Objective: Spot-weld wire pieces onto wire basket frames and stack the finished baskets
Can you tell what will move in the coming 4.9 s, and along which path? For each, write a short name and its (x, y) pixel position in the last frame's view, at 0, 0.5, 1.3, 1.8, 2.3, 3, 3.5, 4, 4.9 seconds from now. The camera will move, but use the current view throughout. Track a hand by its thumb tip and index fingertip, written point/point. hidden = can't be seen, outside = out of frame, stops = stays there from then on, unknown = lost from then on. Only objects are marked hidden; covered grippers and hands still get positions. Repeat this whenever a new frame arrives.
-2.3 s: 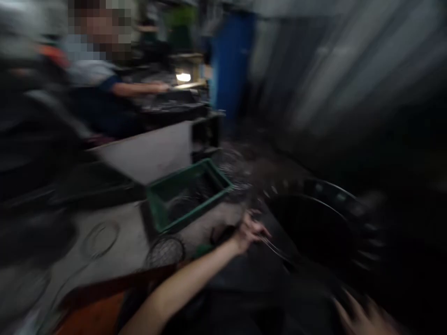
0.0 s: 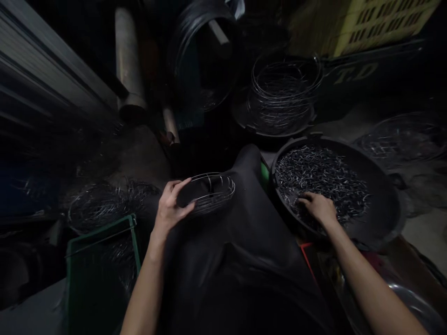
oval wire basket frame: (206, 193) (205, 197) (192, 188) (181, 176) (179, 164) (173, 156) (175, 156) (201, 189) (198, 188)
short bent wire piece: hidden (242, 192) (190, 184) (175, 169) (174, 157) (171, 152) hidden hidden hidden
left hand: (195, 198)/(191, 178) (189, 201)/(179, 185) (185, 199)/(177, 180) (172, 186)/(161, 168) (170, 176)/(160, 158) (167, 167)/(156, 152) (165, 174)/(141, 157) (190, 199)/(178, 179) (187, 192)/(180, 177)
right hand: (300, 198)/(301, 196) (246, 194)/(245, 191) (201, 193)/(188, 189) (187, 176)/(178, 179) (186, 168)/(174, 169) (184, 162)/(172, 163) (254, 158)/(250, 150) (292, 200)/(291, 199) (250, 205)/(251, 194)

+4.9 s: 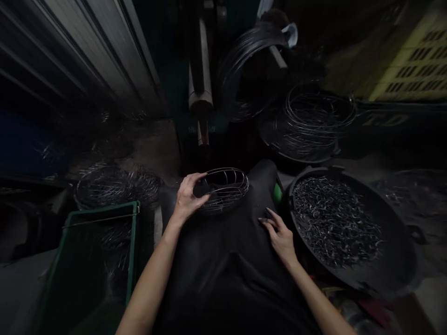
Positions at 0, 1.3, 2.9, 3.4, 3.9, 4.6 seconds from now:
oval wire basket frame: (221, 190) (214, 172) (207, 169) (216, 197) (214, 191) (219, 180)
short bent wire piece: (261, 220) (209, 165) hidden hidden hidden hidden
left hand: (209, 191)/(206, 175) (200, 181)/(197, 163) (189, 179)/(182, 161) (212, 204)/(209, 185) (207, 193)/(204, 176) (204, 184)/(202, 167)
right hand: (265, 220)/(266, 209) (218, 175)/(207, 173) (298, 207)/(300, 206) unknown

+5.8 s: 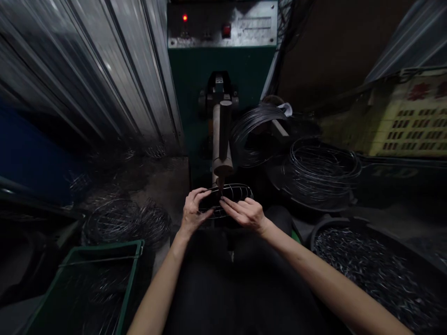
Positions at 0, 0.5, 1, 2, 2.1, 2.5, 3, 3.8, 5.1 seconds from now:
oval wire basket frame: (225, 201) (227, 204) (229, 208) (240, 243) (241, 240) (238, 241) (237, 236) (232, 221) (227, 206)
short bent wire piece: hidden hidden hidden hidden hidden (283, 271) (236, 229) (227, 213) (224, 200)
right hand: (231, 206)/(220, 203) (293, 226)/(285, 217) (337, 270)/(338, 272) (295, 274)/(284, 261) (287, 277)/(280, 260) (285, 277)/(282, 270) (240, 244)/(234, 232) (233, 225)/(226, 221) (230, 210)/(224, 208)

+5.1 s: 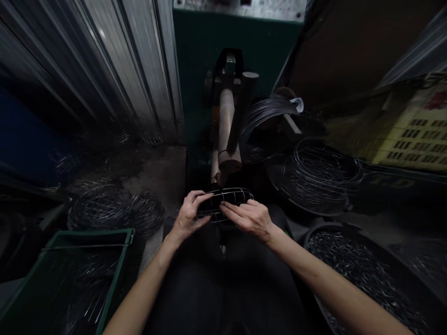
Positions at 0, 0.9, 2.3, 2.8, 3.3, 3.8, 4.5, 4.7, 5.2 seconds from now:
oval wire basket frame: (225, 205) (225, 202) (232, 230) (228, 231) (235, 229) (235, 227) (228, 216) (228, 216) (227, 207)
left hand: (208, 213)/(212, 195) (208, 208)/(211, 190) (211, 234)/(211, 212) (212, 233)/(210, 214) (216, 231)/(218, 214) (217, 230)/(222, 212) (210, 221)/(213, 202) (210, 219)/(212, 201) (211, 212)/(211, 195)
right hand: (228, 209)/(221, 207) (229, 205)/(220, 203) (321, 298)/(320, 299) (337, 282)/(338, 275) (293, 282)/(288, 281) (234, 232)/(227, 223) (233, 222)/(223, 218) (231, 221)/(220, 218) (230, 213)/(219, 212)

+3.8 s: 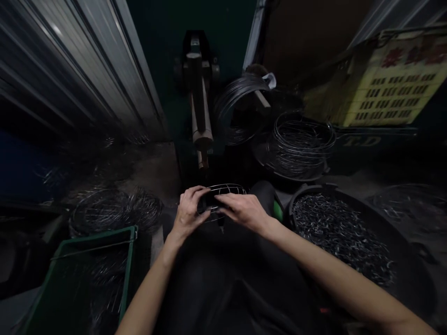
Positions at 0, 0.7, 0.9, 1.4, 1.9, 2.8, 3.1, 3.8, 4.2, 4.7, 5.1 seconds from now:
oval wire basket frame: (222, 201) (214, 193) (214, 192) (213, 186) (210, 180) (207, 177) (208, 179) (222, 209) (223, 209) (225, 210) (220, 205)
left hand: (207, 207)/(208, 190) (200, 201)/(199, 183) (200, 199)/(198, 182) (200, 193)/(196, 177) (197, 187)/(196, 172) (195, 189)/(180, 168) (197, 188)/(179, 171) (211, 213)/(201, 194) (211, 211)/(206, 194) (215, 214)/(214, 196) (209, 212)/(208, 194)
right hand: (221, 206)/(215, 199) (218, 196)/(209, 195) (217, 196)/(207, 196) (215, 190)/(206, 191) (213, 184)/(204, 184) unknown

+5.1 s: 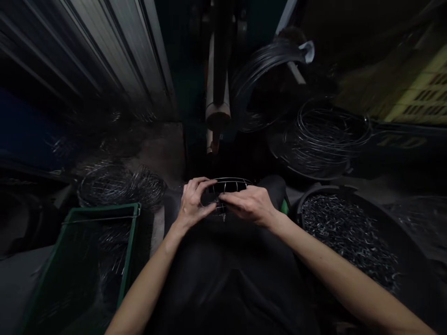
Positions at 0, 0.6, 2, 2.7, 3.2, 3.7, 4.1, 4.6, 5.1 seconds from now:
oval wire basket frame: (226, 195) (224, 191) (218, 170) (217, 165) (213, 165) (212, 167) (220, 182) (231, 196) (231, 197)
left hand: (213, 201)/(215, 182) (212, 196)/(212, 178) (205, 179)/(205, 162) (205, 171)/(205, 154) (194, 177)/(181, 153) (195, 177)/(179, 158) (199, 189)/(187, 170) (213, 200)/(212, 184) (215, 200)/(214, 184)
right hand: (227, 202)/(220, 197) (226, 197)/(221, 192) (221, 176)/(214, 174) (219, 169)/(216, 169) (278, 190)/(273, 179) (310, 241)/(316, 239) (315, 246)/(313, 245) (311, 229)/(308, 221) (266, 222)/(261, 213)

